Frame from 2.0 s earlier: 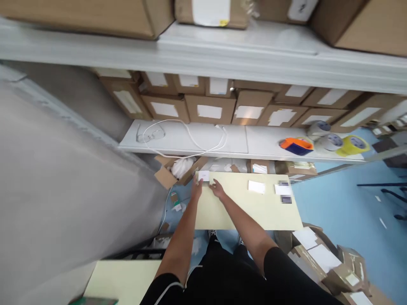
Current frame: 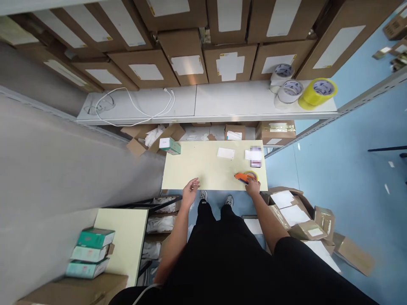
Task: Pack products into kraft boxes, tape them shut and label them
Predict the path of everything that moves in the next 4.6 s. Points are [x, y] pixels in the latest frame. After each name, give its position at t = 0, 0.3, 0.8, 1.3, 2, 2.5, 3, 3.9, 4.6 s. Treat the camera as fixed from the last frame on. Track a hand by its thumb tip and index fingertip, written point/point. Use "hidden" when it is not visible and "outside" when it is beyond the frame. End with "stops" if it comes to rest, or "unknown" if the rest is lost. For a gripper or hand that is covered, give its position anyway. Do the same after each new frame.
left hand: [197, 183]/[198, 179] [196, 186]/[196, 181] [133, 228]/[135, 218] outside outside outside outside outside outside
right hand: [247, 184]/[246, 179] [235, 178]/[236, 171] [163, 200]/[166, 186] [78, 289]/[83, 267] outside outside outside unknown

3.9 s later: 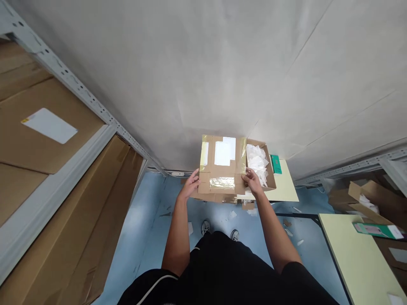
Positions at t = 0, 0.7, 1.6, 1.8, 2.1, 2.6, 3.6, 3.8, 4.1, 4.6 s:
kraft box with white labels: [223, 165] [309, 186] outside outside outside [404, 268] stops
left hand: [202, 180]/[200, 169] [284, 188]/[283, 176] [379, 228]/[380, 225] [388, 230]/[385, 227] [390, 236]/[389, 233] [404, 268]/[396, 258] [403, 252]/[390, 237] [397, 252]/[387, 237] [395, 250]/[396, 244] [405, 253]/[391, 247]

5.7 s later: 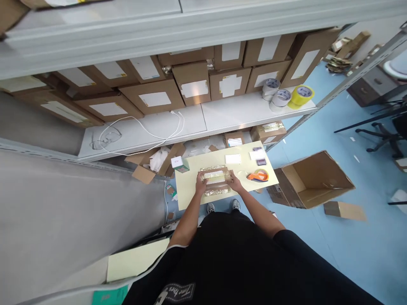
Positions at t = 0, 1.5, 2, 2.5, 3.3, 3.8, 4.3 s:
orange and blue tape dispenser: [258, 176] [232, 172] [223, 179] [221, 180] stops
kraft box with white labels: [215, 180] [219, 180] [217, 186] [212, 188] [211, 186] [213, 184] [217, 183]
left hand: [209, 177]/[203, 172] [212, 177]/[207, 172] [213, 181]/[204, 173] [209, 184]/[207, 175] [199, 178]/[202, 182] [198, 180]/[202, 183] [204, 183]/[199, 180]
right hand: [226, 181]/[230, 170] [234, 178]/[236, 168] [221, 185]/[222, 178] [219, 187]/[220, 178] [219, 180]/[226, 179] [218, 179]/[225, 176] [217, 179]/[224, 176]

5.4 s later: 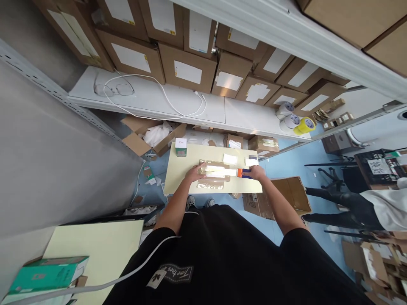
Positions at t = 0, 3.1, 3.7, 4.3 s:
left hand: [205, 177]/[204, 163] [211, 190]/[203, 174] [214, 193]/[206, 179] [213, 194]/[214, 192]
right hand: [242, 174]/[250, 174] [231, 183]/[232, 171] [227, 188]/[226, 172] [227, 183]/[225, 170]

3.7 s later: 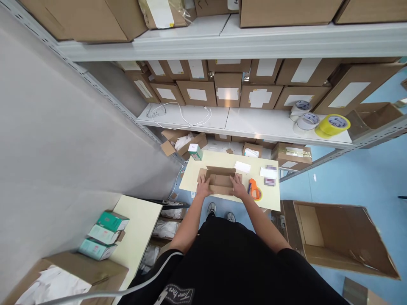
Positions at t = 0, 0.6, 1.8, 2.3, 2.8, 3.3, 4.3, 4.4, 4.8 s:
kraft box with white labels: [221, 181] [220, 181] [138, 274] outside outside outside [107, 295] [123, 269] [189, 195]
white padding piece: hidden hidden hidden hidden hidden outside [117, 299] [131, 275] [176, 221]
left hand: [214, 194]/[210, 180] [213, 195]/[213, 193] [146, 289]/[145, 286] outside outside outside [131, 299]/[131, 296] [141, 278]/[140, 275] [187, 211]/[188, 207]
right hand: [228, 193]/[231, 177] [229, 188]/[229, 174] [152, 241]/[149, 236] outside/[66, 303] [85, 291]/[73, 286] [62, 299]/[64, 299] [126, 274]/[117, 266] [141, 250]/[134, 242] [203, 187]/[199, 177]

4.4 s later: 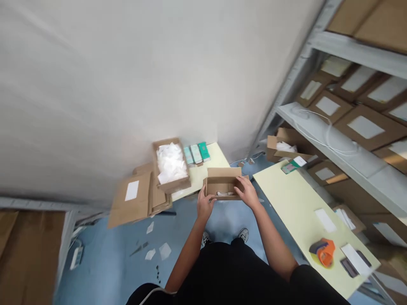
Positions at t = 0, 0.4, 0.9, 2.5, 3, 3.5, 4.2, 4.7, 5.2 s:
green and white product box: [293, 165] [293, 165] [293, 165] [307, 177] [299, 198] [299, 198] [278, 193] [238, 188] [183, 197]
kraft box with white labels: [224, 185] [292, 189] [322, 194] [304, 186] [306, 191] [309, 194] [285, 190] [242, 183] [178, 196]
white padding piece: [224, 193] [266, 195] [315, 198] [303, 183] hidden hidden hidden hidden hidden
left hand: [214, 199]/[215, 197] [267, 195]/[270, 194] [292, 192]/[295, 193] [301, 161]/[300, 159] [298, 187]/[300, 182] [286, 193]/[286, 192] [274, 197]/[273, 197] [230, 197]/[232, 197] [173, 211]/[176, 212]
right hand: [236, 186]/[235, 176] [303, 195]/[306, 185] [330, 203]/[336, 197] [323, 178]/[327, 183] [322, 203]/[330, 212] [321, 206]/[330, 207] [313, 206]/[317, 197] [258, 184]/[258, 172] [181, 179]/[178, 169]

